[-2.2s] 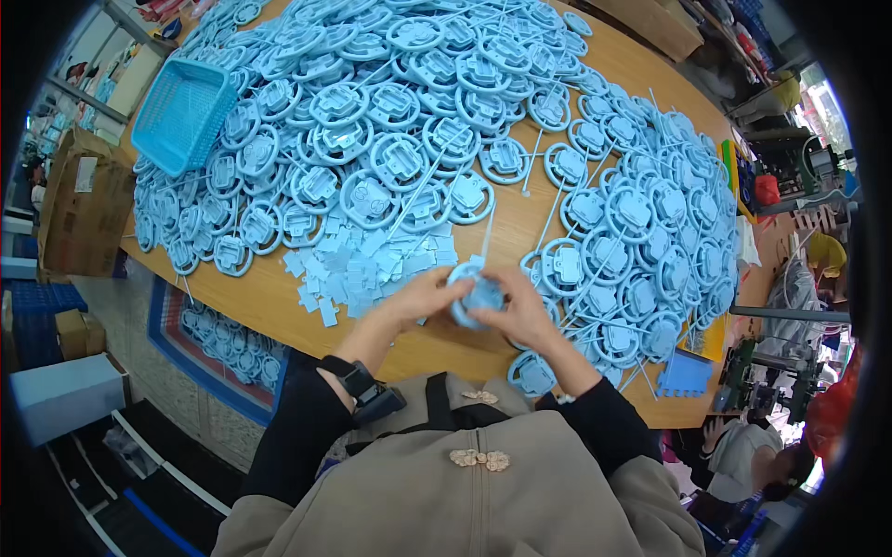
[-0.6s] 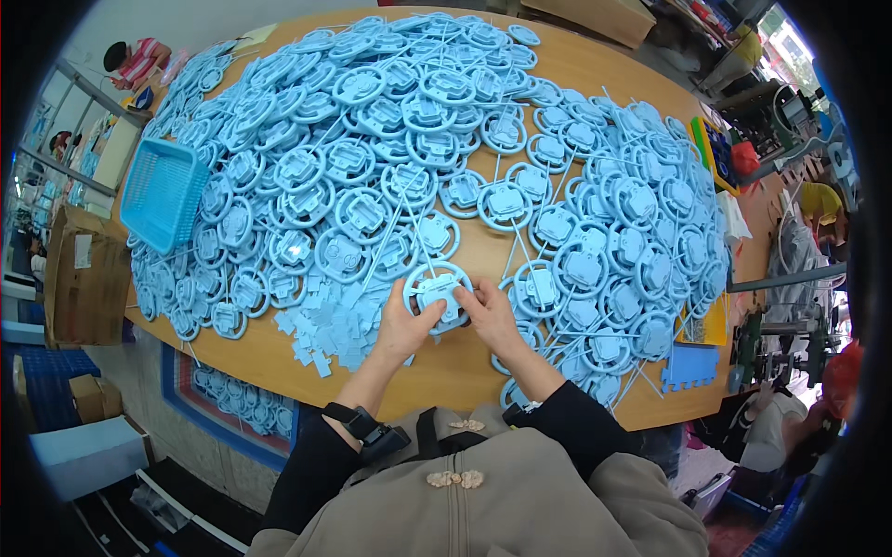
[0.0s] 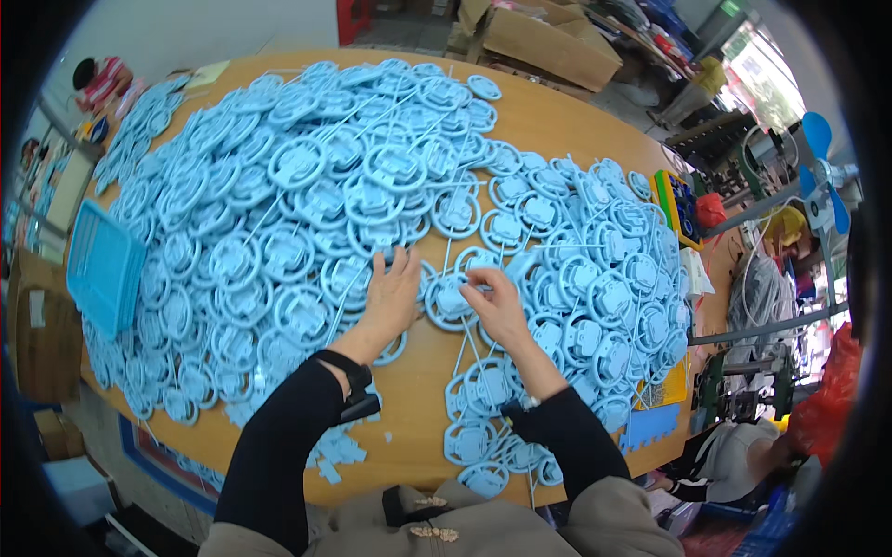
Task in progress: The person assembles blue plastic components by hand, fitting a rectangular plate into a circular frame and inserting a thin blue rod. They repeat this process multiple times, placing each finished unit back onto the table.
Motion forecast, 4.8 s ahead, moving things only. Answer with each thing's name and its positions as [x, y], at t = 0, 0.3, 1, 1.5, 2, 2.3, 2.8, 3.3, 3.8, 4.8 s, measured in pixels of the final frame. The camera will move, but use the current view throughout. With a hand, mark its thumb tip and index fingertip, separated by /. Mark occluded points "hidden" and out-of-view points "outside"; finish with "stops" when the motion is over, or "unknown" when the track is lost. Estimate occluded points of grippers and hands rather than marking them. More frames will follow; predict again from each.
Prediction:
blue circular frame with rod: [450, 301] [387, 376] [387, 376] [387, 376] [387, 376] [387, 376] [387, 376] [387, 376] [406, 360] [448, 349]
blue circular frame with rod: [454, 212] [462, 216] [454, 314] [308, 418] stops
blue circular frame with rod: [408, 283] [408, 320] [292, 366] [308, 448] [346, 390] [377, 370] [383, 373] [520, 295] hidden hidden
small blue rectangular plate: hidden hidden hidden [378, 400] [388, 413] [361, 420] [372, 410] [505, 328] hidden hidden
left hand: [418, 307]/[419, 262] [426, 334]/[422, 297] [296, 406]/[277, 364] [277, 479]/[278, 455] [324, 435]/[311, 413] [355, 413]/[340, 388] [366, 414]/[346, 384] [385, 401]/[355, 365] [358, 391]/[357, 366] [362, 412]/[360, 385]
right hand: [462, 292]/[468, 278] [445, 240]/[464, 202] [477, 329]/[465, 317] [382, 408]/[382, 382] [389, 421]/[387, 408] [375, 431]/[366, 422] [385, 400]/[387, 382] [481, 365]/[473, 348] [408, 378]/[402, 343] [517, 305]/[516, 287]

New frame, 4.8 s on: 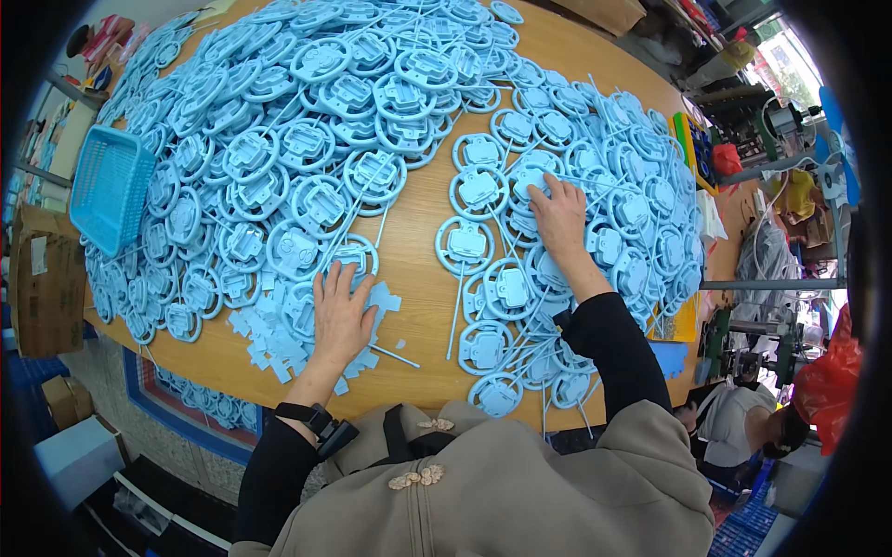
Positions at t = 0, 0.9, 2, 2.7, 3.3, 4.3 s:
blue circular frame with rod: [312, 306] [304, 314] [301, 330] [357, 308] [398, 288] hidden
blue circular frame with rod: [294, 251] [294, 251] [294, 251] [294, 251] [294, 251] [270, 315]
small blue rectangular plate: hidden hidden [326, 324] [368, 303] [404, 287] hidden
left hand: [372, 310]/[370, 279] [329, 319]/[296, 284] [310, 322]/[306, 306] [351, 295]/[352, 294] [373, 298]/[352, 274] [247, 327]/[254, 299]
right hand: [534, 207]/[534, 187] [431, 287]/[436, 276] [336, 323]/[333, 299] [376, 301]/[386, 281] [422, 283]/[429, 274] [361, 308]/[356, 302]

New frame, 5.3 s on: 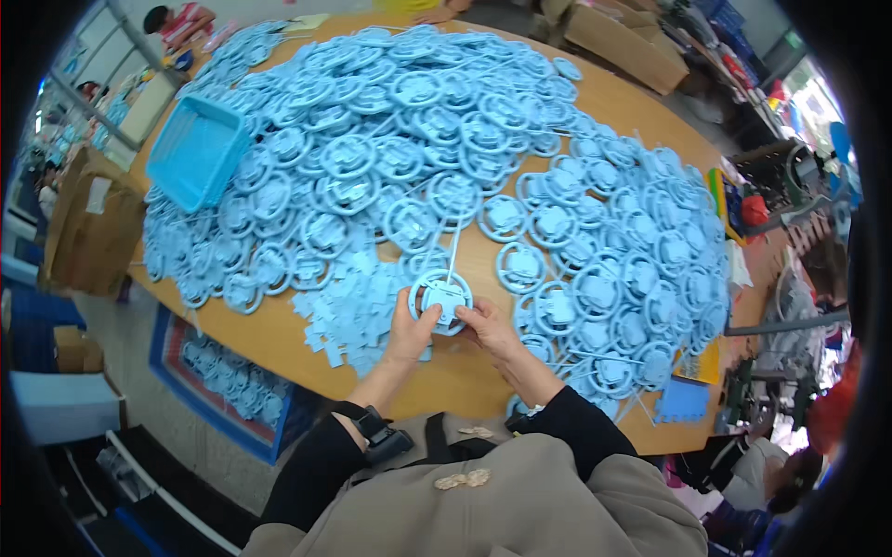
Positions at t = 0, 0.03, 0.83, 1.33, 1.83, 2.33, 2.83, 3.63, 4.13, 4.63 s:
blue circular frame with rod: [440, 299] [446, 297] [563, 231] hidden hidden hidden hidden hidden hidden hidden
blue circular frame with rod: [411, 223] [411, 223] [411, 223] [408, 220] [350, 291] [385, 360] [380, 328] [370, 335] [397, 333] hidden
small blue rectangular plate: [443, 305] [448, 302] [563, 235] hidden hidden hidden hidden hidden hidden hidden
small blue rectangular plate: hidden hidden hidden hidden hidden [446, 296] [517, 264] [391, 332] [412, 334] hidden
left hand: [440, 306]/[425, 281] [444, 302]/[429, 276] [488, 260]/[474, 225] [421, 236]/[397, 195] [331, 298]/[327, 269] [381, 363]/[378, 343] [378, 325]/[377, 309] [372, 331]/[366, 318] [397, 343]/[372, 315] [211, 297]/[194, 292]
right hand: [462, 305]/[459, 299] [471, 301]/[469, 294] [572, 245]/[575, 243] [442, 298]/[453, 273] [435, 294]/[439, 278] [460, 296]/[463, 289] [534, 268]/[531, 257] [401, 328]/[402, 304] [432, 323]/[434, 311] [443, 287]/[445, 278]

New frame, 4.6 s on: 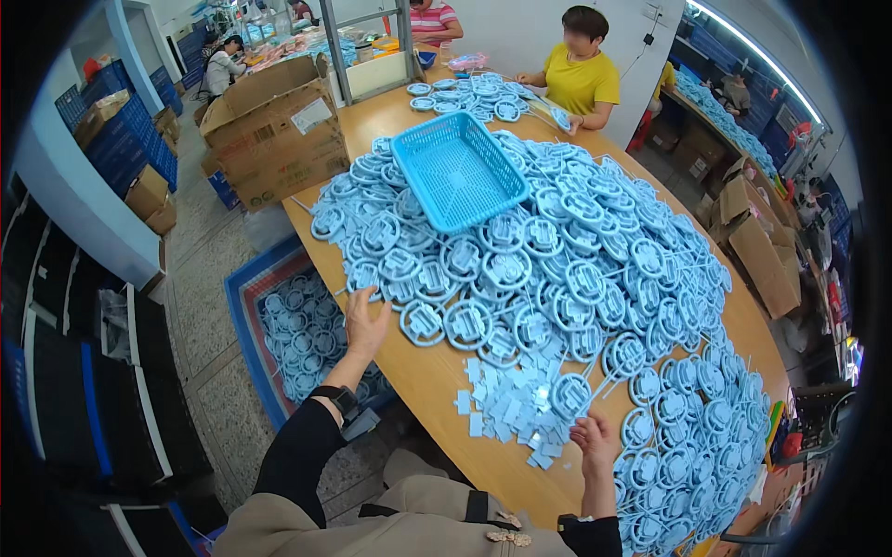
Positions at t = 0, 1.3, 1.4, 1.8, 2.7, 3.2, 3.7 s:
blue plastic basket: [459, 170] [397, 119] [404, 119] [409, 147] stops
blue circular frame with rod: hidden hidden hidden hidden hidden [379, 243] [381, 285]
left hand: [390, 306]/[375, 290] [368, 131]/[372, 142] [366, 136]/[371, 144] [344, 153]/[345, 159] [373, 236]/[357, 224] [383, 249]/[368, 230] [388, 293]/[372, 270]
right hand: [592, 419]/[591, 412] [503, 361]/[507, 357] [504, 362]/[508, 358] [493, 342]/[497, 339] [399, 309]/[385, 291] [431, 315]/[426, 291] [453, 352]/[455, 335]

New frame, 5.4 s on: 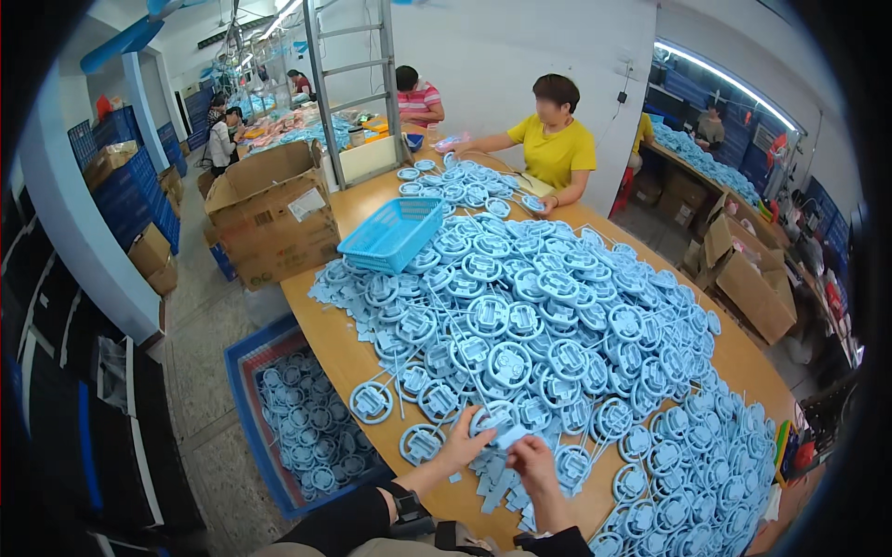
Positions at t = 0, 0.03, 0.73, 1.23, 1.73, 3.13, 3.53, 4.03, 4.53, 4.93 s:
blue circular frame with rod: [498, 423] [498, 424] [548, 452] [625, 475] hidden hidden hidden hidden hidden hidden
blue circular frame with rod: [371, 401] [371, 401] [371, 401] [371, 401] [376, 400] [469, 395] [507, 413] [511, 424] [548, 466] hidden
small blue rectangular plate: [510, 437] [507, 437] [548, 456] [625, 477] hidden hidden hidden hidden hidden hidden
small blue rectangular plate: hidden hidden hidden hidden hidden [506, 427] [513, 421] [511, 430] [547, 471] hidden
left hand: [492, 430]/[483, 409] [494, 431]/[484, 409] [543, 465]/[537, 435] [526, 469]/[535, 437] [391, 393]/[368, 366] [450, 387]/[454, 385] [509, 423]/[498, 403] [512, 435]/[504, 410] [512, 466]/[509, 428] [463, 350]/[437, 336]
right hand: [515, 443]/[517, 446] [514, 442]/[515, 444] [552, 461]/[557, 452] [636, 489]/[633, 485] [629, 478]/[628, 475] [523, 426]/[522, 426] [521, 423]/[521, 425] [525, 432]/[529, 420] [560, 474]/[565, 468] [601, 472]/[603, 462]

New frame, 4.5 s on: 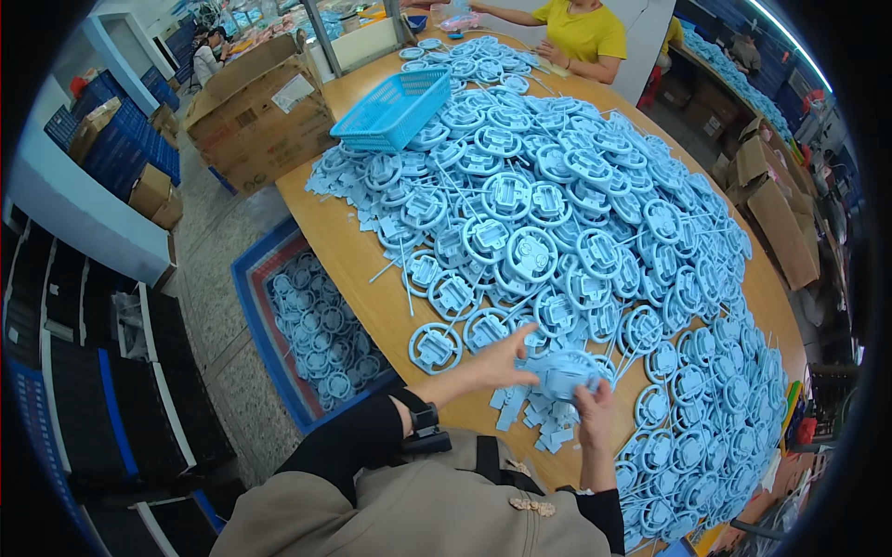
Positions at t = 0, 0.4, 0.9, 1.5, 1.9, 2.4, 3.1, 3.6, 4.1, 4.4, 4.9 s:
blue circular frame with rod: [486, 237] [479, 233] [483, 255] [534, 336] [539, 331] [548, 330] [549, 334] [645, 387] hidden hidden hidden
blue circular frame with rod: hidden hidden hidden [458, 239] [458, 239] [458, 239] [458, 239] [458, 239] [504, 232] [503, 314] [531, 340]
small blue rectangular plate: hidden hidden hidden [525, 342] [537, 345] [542, 345] [539, 345] [642, 392] hidden hidden hidden
small blue rectangular plate: hidden hidden hidden hidden hidden hidden hidden hidden [560, 406] [568, 378] [536, 358]
left hand: [533, 375]/[531, 328] [480, 233]/[450, 218] [478, 258]/[470, 244] [524, 310]/[531, 313] [530, 332]/[535, 314] [537, 352]/[538, 317] [540, 352]/[539, 321] [556, 328]/[563, 282] [509, 235]/[508, 218] [484, 311]/[495, 290] [525, 345]/[527, 321]
right hand: [584, 388]/[590, 381] [627, 391]/[630, 379] [554, 370]/[553, 362] [545, 358]/[541, 346] [548, 363]/[558, 346] [550, 351]/[558, 335] [559, 344]/[563, 336] [640, 395]/[641, 392] [560, 418]/[570, 399] [569, 388]/[571, 378] [545, 365]/[543, 352]

